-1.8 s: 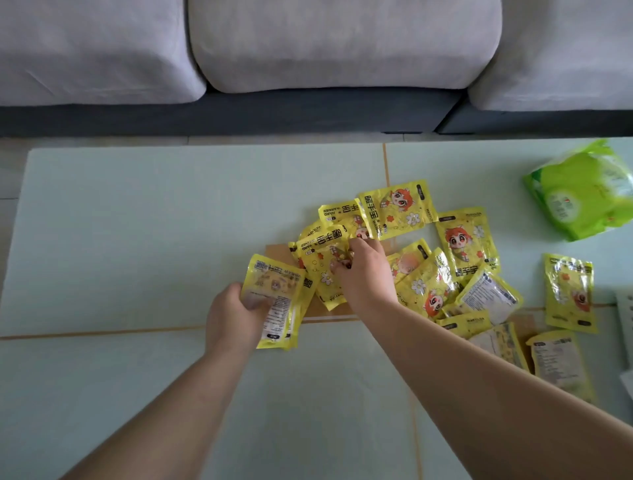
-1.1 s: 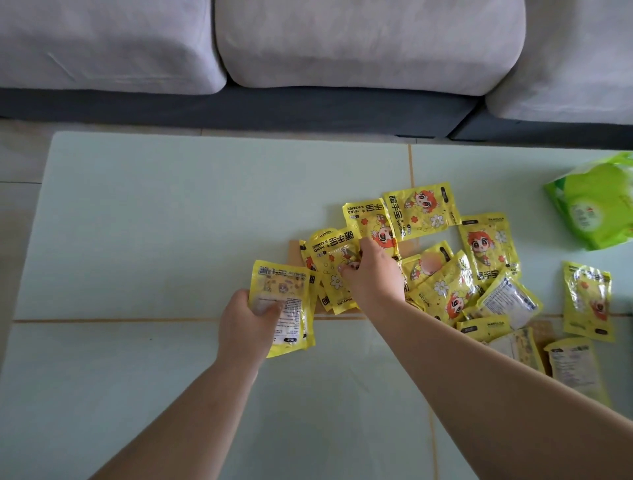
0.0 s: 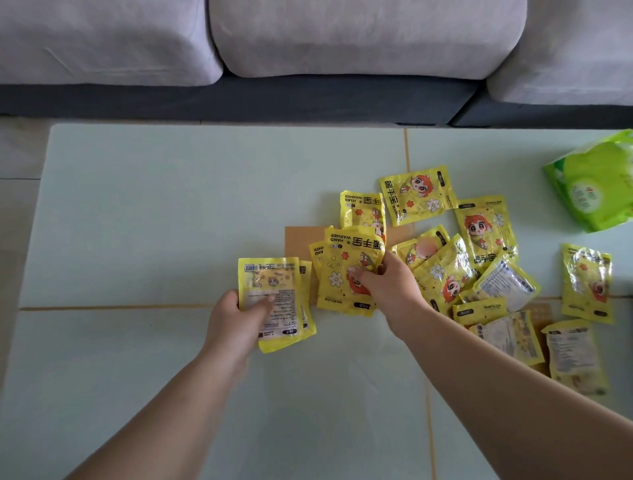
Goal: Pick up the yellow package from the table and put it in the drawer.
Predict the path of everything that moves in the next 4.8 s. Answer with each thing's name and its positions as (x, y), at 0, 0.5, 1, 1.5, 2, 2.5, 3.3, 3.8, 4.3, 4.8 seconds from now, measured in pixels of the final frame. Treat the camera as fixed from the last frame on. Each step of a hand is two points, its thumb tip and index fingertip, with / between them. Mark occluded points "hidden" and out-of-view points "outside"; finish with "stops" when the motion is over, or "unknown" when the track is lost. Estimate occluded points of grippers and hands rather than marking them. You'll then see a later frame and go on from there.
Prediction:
bunch of yellow hand warmer packets: (274, 302) (338, 337) outside outside hidden hidden hidden outside outside outside
bunch of yellow hand warmer packets: (349, 271) (427, 326) outside outside outside outside outside outside outside outside
left hand: (274, 294)/(267, 293) (319, 321)/(312, 316) (437, 428)/(436, 415) outside outside outside outside outside outside outside
right hand: (350, 265)/(355, 258) (433, 322)/(437, 312) outside outside outside outside outside outside outside outside

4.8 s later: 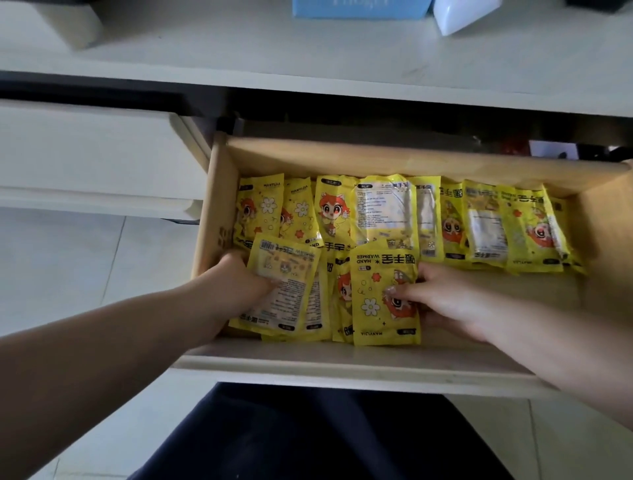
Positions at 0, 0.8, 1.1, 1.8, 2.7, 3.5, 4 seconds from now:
bunch of yellow hand warmer packets: (283, 288) (290, 287) (274, 274) (274, 274) (274, 274) hidden hidden
bunch of yellow hand warmer packets: (379, 295) (384, 296) (400, 301) (396, 300) hidden hidden hidden
left hand: (285, 284)/(269, 264) (259, 328)/(312, 307) (312, 319)/(359, 310) (347, 312)/(387, 301) unknown
right hand: (379, 294)/(383, 283) (398, 295)/(397, 284) (430, 299)/(433, 294) (433, 291)/(452, 298) unknown

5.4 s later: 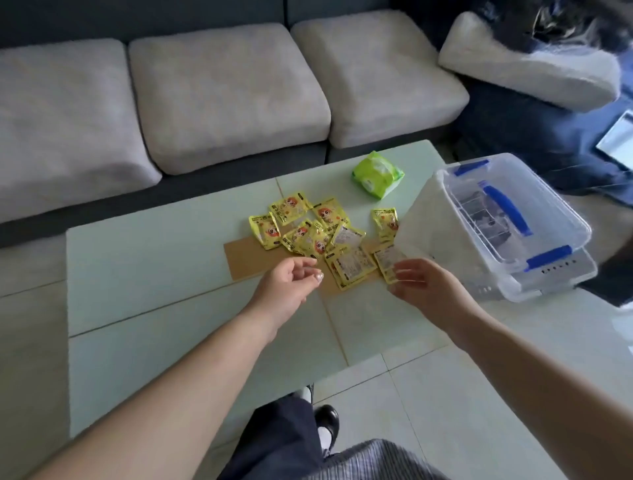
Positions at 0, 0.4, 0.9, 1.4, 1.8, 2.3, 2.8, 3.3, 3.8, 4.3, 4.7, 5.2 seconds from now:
bunch of yellow hand warmer packets: (350, 264) (350, 264) (356, 261) (352, 262) (315, 241) (318, 242) (315, 240) (316, 236) (304, 237) (313, 247) (349, 278) (424, 371)
bunch of yellow hand warmer packets: (390, 262) (390, 262) (387, 258) (387, 262) (347, 266) (342, 266) (360, 244) (355, 242) (357, 240) (364, 262) (399, 313) (458, 446)
left hand: (319, 274)/(319, 262) (344, 250)/(345, 242) (355, 258)/(342, 246) (352, 262)/(342, 258) (316, 243)/(308, 250) (313, 242)/(305, 241) (315, 241)/(308, 239) (315, 239)/(307, 234) (306, 235)/(294, 235) (314, 246)/(311, 241) (350, 277)/(352, 273) (430, 371)/(431, 370)
right hand: (385, 287)/(390, 267) (388, 270)/(392, 259) (384, 267)/(389, 255) (387, 264)/(393, 258) (349, 266)/(348, 263) (345, 270)/(350, 263) (357, 241)/(358, 240) (351, 240)/(354, 237) (354, 239)/(357, 232) (364, 260)/(363, 252) (401, 312)/(400, 305) (465, 448)/(469, 439)

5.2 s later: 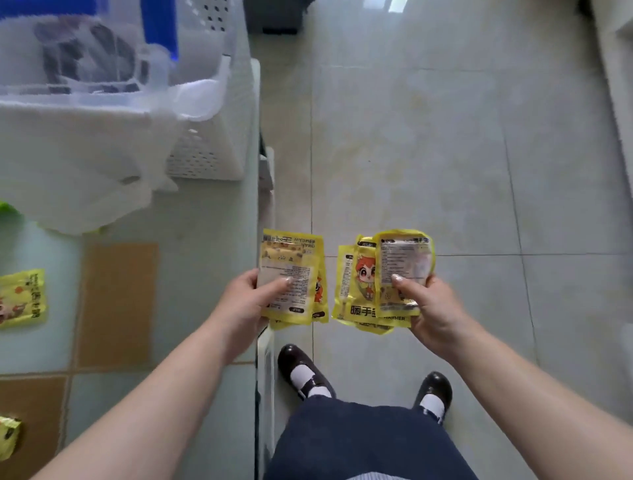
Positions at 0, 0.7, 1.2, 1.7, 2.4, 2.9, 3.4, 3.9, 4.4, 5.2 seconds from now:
bunch of yellow hand warmer packets: (293, 277) (626, 394) outside outside outside outside outside outside outside outside
bunch of yellow hand warmer packets: (387, 280) outside outside outside outside outside outside outside outside outside
left hand: (290, 281)/(293, 272) outside outside outside outside outside outside outside outside outside
right hand: (389, 280)/(384, 265) outside outside outside outside outside outside outside outside outside

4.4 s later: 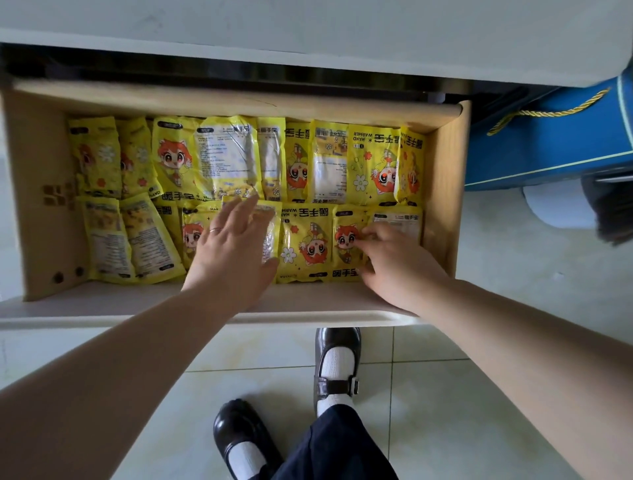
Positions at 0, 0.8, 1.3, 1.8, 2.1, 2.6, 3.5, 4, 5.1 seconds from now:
bunch of yellow hand warmer packets: (272, 241) (254, 242) (254, 242) hidden hidden hidden hidden hidden hidden
left hand: (276, 257)/(270, 202) (223, 274)/(213, 239) unknown
right hand: (357, 266)/(350, 239) (332, 271)/(332, 240) outside unknown

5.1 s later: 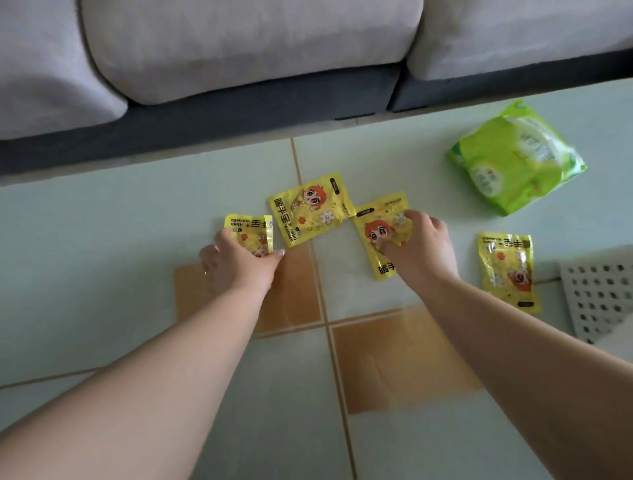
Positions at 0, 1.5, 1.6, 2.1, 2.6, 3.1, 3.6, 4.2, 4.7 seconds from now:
pair of yellow hand warmer packets: (248, 238) (322, 206) (323, 205) (331, 205) (330, 205) (325, 217) (346, 356) outside outside
pair of yellow hand warmer packets: (386, 234) (480, 266) (483, 271) (457, 275) (440, 276) (415, 274) (422, 396) outside outside
left hand: (280, 246)/(228, 231) (325, 227)/(301, 199) (325, 225)/(301, 194) (328, 222)/(316, 193) (328, 223)/(315, 199) (331, 226)/(310, 201) (367, 351)/(357, 340) outside outside
right hand: (380, 236)/(406, 208) (463, 256)/(482, 268) (467, 262)/(490, 271) (455, 276)/(477, 277) (437, 278)/(459, 278) (407, 271)/(423, 266) (417, 390)/(436, 382) outside outside

